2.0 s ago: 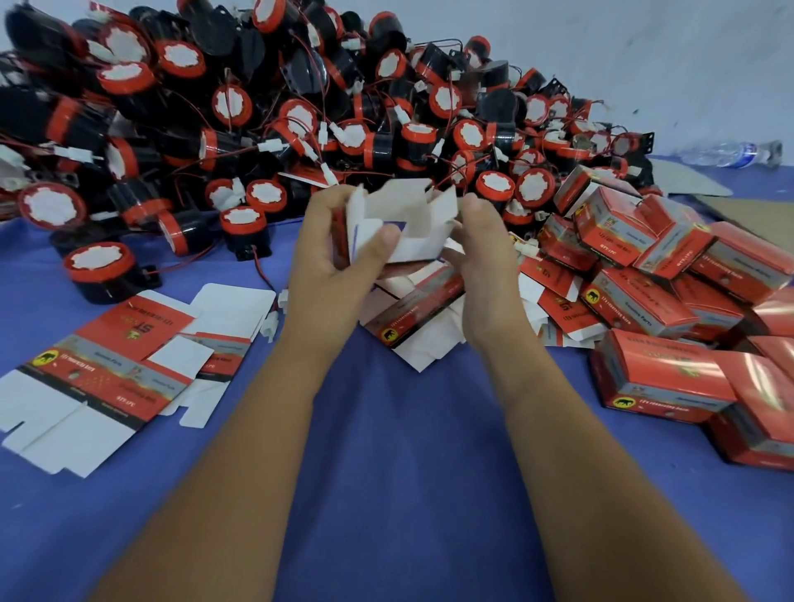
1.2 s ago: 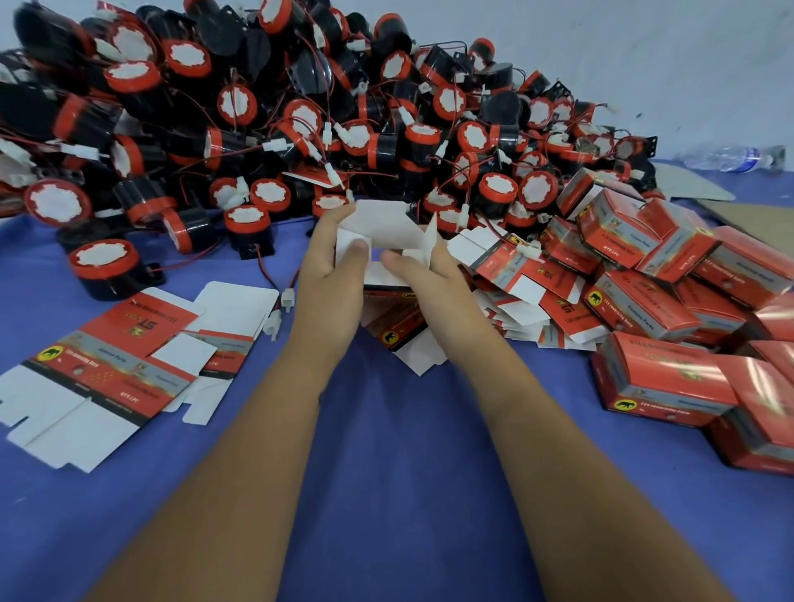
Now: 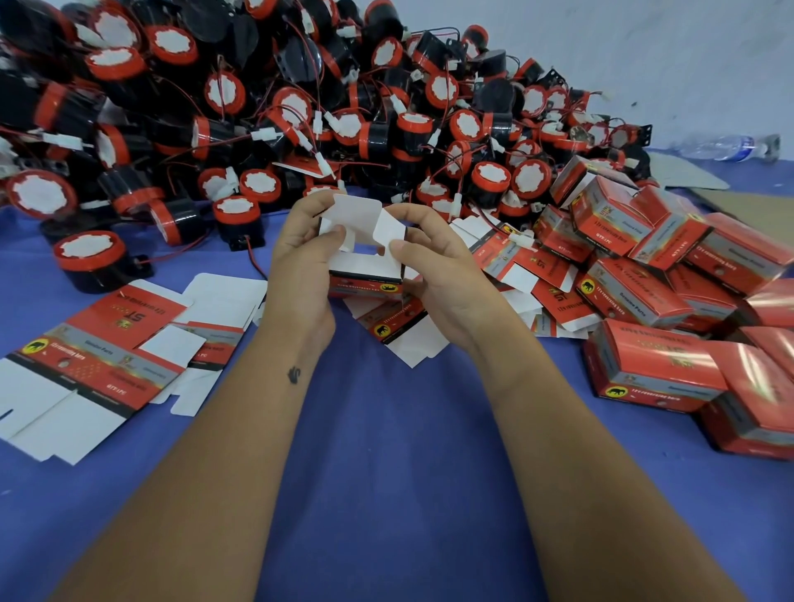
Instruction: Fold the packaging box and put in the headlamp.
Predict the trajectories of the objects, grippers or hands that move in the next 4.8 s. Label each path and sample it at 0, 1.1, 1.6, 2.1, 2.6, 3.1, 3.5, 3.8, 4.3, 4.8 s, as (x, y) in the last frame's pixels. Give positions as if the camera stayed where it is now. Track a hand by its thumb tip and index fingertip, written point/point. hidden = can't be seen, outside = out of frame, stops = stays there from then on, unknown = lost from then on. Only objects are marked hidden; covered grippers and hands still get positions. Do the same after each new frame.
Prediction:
red and white packaging box: (365, 251) (373, 252) (383, 253) (386, 231) (380, 240) (276, 200) (301, 206) (300, 207) (277, 205) (368, 237)
black and red headlamp with wire: hidden hidden hidden hidden hidden (366, 266) (362, 273) (354, 282) (350, 249) (406, 191)
left hand: (339, 233)/(338, 194) (362, 243)/(352, 190) (359, 209)/(344, 170) (377, 236)/(337, 201) (395, 259)/(350, 213) (285, 198)/(281, 217) (298, 204)/(306, 211) (292, 209)/(323, 212) (249, 220)/(307, 201) (399, 268)/(360, 226)
right hand: (385, 245)/(376, 213) (384, 246)/(381, 219) (408, 210)/(383, 203) (479, 222)/(498, 185) (482, 259)/(482, 254) (411, 291)/(395, 306) (411, 255)/(414, 256) (342, 265)/(353, 251) (347, 244)/(363, 219) (422, 234)/(422, 164)

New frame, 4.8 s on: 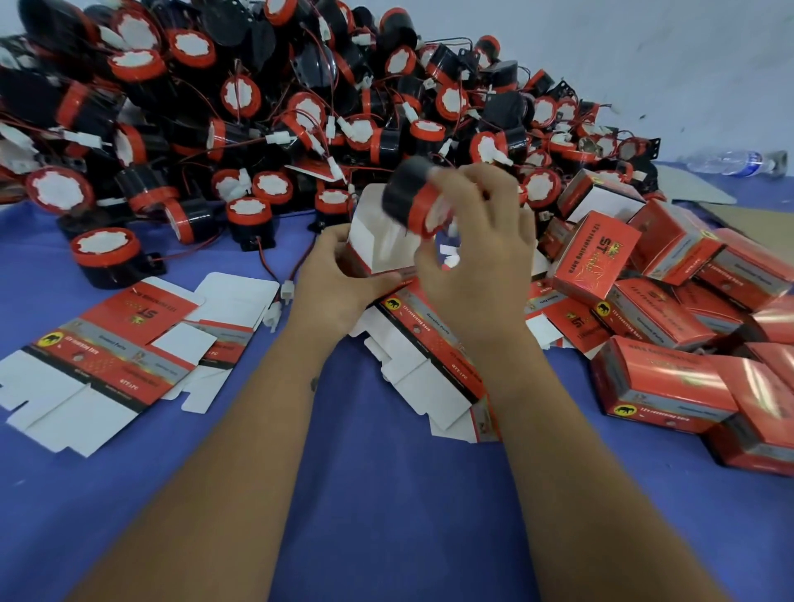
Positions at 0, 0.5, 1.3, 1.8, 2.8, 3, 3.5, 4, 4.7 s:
red and white packaging box: (378, 242) (377, 239) (374, 252) (388, 253) (386, 249) (391, 253) (387, 259) (386, 277) (390, 273)
black and red headlamp with wire: (418, 199) (384, 244) (368, 264) (372, 269) (374, 266) (375, 266) hidden hidden hidden
left hand: (408, 273)/(371, 231) (388, 281)/(369, 234) (375, 255)/(364, 222) (379, 270)/(375, 224) (399, 252)/(379, 234) (403, 252)/(368, 238) (375, 266)/(383, 246) (364, 247)/(380, 240) (368, 268)/(377, 240)
right hand: (433, 241)/(435, 173) (374, 268)/(394, 206) (419, 233)/(448, 206) (417, 215)/(411, 228) (411, 264)/(407, 244) (441, 239)/(438, 211) (410, 262)/(417, 228) (417, 265)/(409, 252) (410, 266)/(403, 242)

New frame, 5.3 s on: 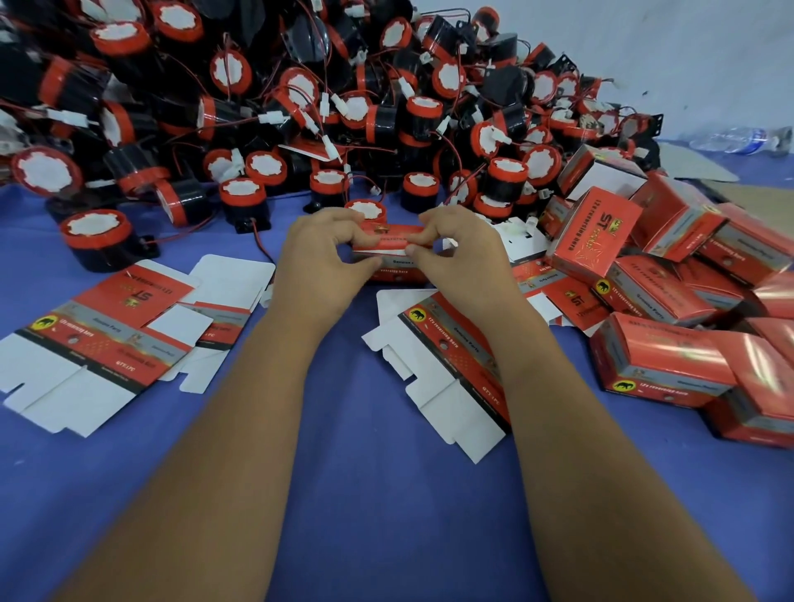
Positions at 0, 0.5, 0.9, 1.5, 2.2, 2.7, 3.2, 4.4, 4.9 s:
red and white packaging box: (388, 253) (398, 250) (511, 208) (550, 190) (543, 213) stops
red and white packaging box: (449, 362) (449, 362) (449, 362) (402, 249) (404, 180) (399, 191) (363, 185) (388, 209) (423, 210)
left hand: (377, 258)/(375, 244) (364, 255)/(382, 246) (476, 309)/(479, 262) (341, 251)/(335, 218) (431, 273)/(364, 186) (359, 249)/(343, 201) (405, 260)/(309, 201) (360, 205)/(386, 213) (422, 269)/(426, 198)
right hand: (412, 246)/(417, 249) (403, 274)/(412, 251) (491, 222)/(532, 214) (486, 217)/(492, 213) (427, 234)/(469, 182) (431, 247)/(470, 188) (420, 252)/(430, 196) (425, 247)/(420, 203) (444, 242)/(436, 204)

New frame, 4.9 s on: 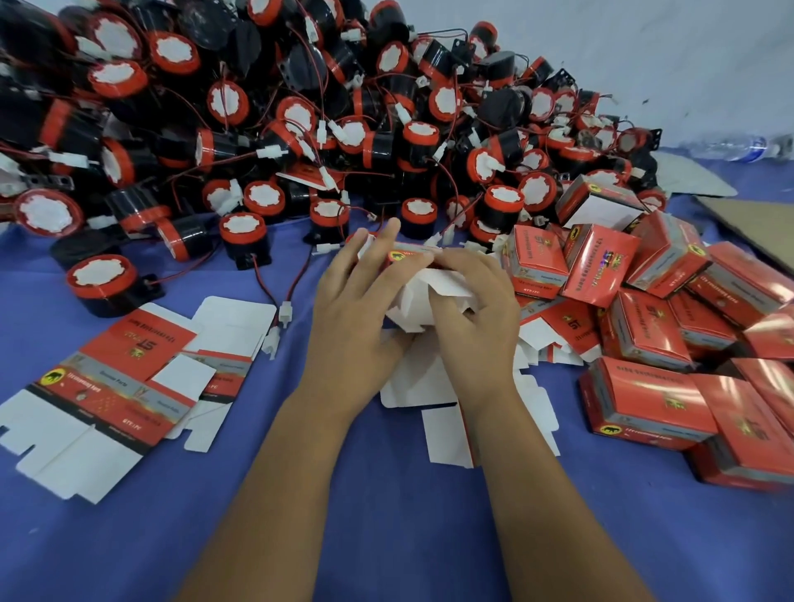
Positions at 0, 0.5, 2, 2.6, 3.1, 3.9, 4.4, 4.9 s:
red and white packaging box: (416, 283) (381, 285) (399, 304) (402, 293) (323, 249) (325, 233) (360, 266) (350, 266)
black and red headlamp with wire: (364, 255) (364, 255) (364, 255) (364, 255) (364, 255) (452, 226) (388, 258) (344, 277)
left hand: (417, 313)/(421, 248) (371, 272)/(367, 231) (376, 297)/(398, 260) (355, 259)/(368, 245) (281, 258)/(290, 241) (361, 266)/(314, 239) (392, 299)/(362, 257) (335, 273)/(303, 237)
right hand: (439, 290)/(431, 252) (407, 276)/(415, 232) (414, 298)/(408, 270) (435, 272)/(417, 259) (396, 218)/(401, 179) (430, 236)/(490, 216) (379, 278)/(394, 232) (385, 273)/(386, 279)

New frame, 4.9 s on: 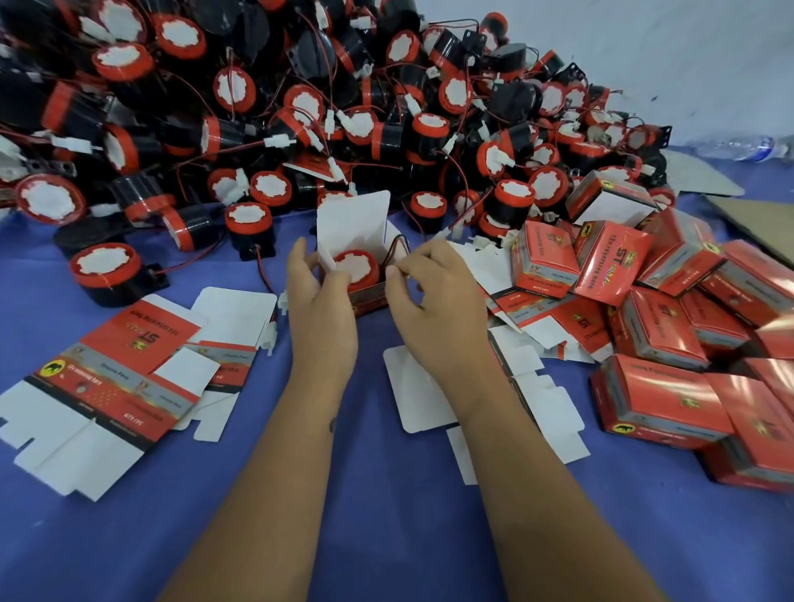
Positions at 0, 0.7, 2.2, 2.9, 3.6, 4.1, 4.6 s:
red and white packaging box: (360, 258) (386, 267) (391, 278) (393, 281) (393, 288) (393, 279) (389, 275)
black and red headlamp with wire: (355, 269) (370, 279) hidden hidden hidden hidden hidden
left hand: (344, 266)/(311, 229) (368, 285)/(370, 237) (369, 272)/(365, 244) (375, 292)/(376, 254) (373, 275)/(385, 251) (375, 299)/(380, 261) (367, 292)/(388, 279)
right hand: (396, 266)/(396, 273) (413, 255)/(412, 258) (407, 274)/(423, 235) (398, 298)/(407, 271) (402, 277)/(403, 250) (410, 277)/(416, 271) (402, 292)/(412, 293)

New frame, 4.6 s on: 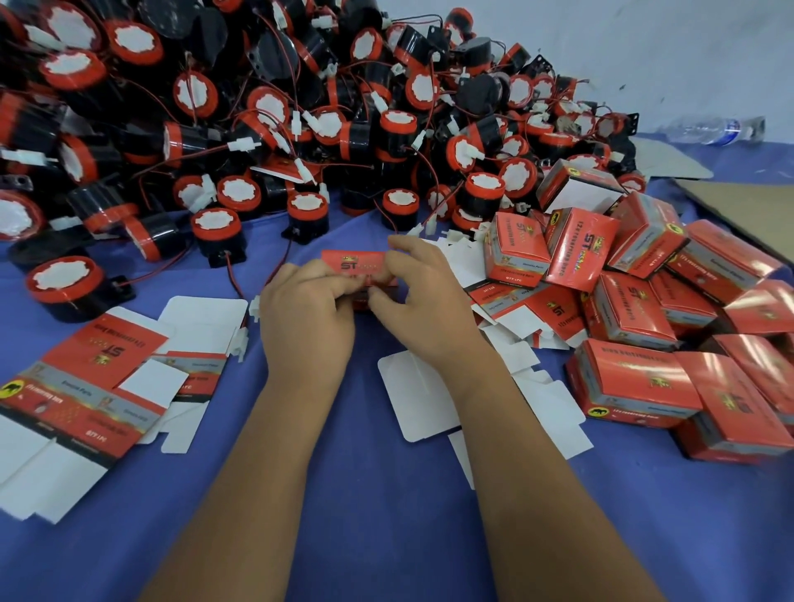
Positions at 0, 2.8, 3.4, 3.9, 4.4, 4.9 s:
red and white packaging box: (357, 273) (611, 204) stops
red and white packaging box: (449, 403) (357, 252) (342, 268) (391, 274) (305, 275) (349, 252)
left hand: (338, 291)/(359, 278) (263, 240)/(245, 212) (291, 222)/(267, 189) (400, 295)/(368, 208) (269, 241)/(267, 227) (375, 261)/(302, 204)
right hand: (374, 290)/(384, 290) (435, 258)/(426, 243) (429, 259)/(404, 222) (424, 247)/(402, 225) (316, 320)/(356, 226) (386, 270)/(371, 276)

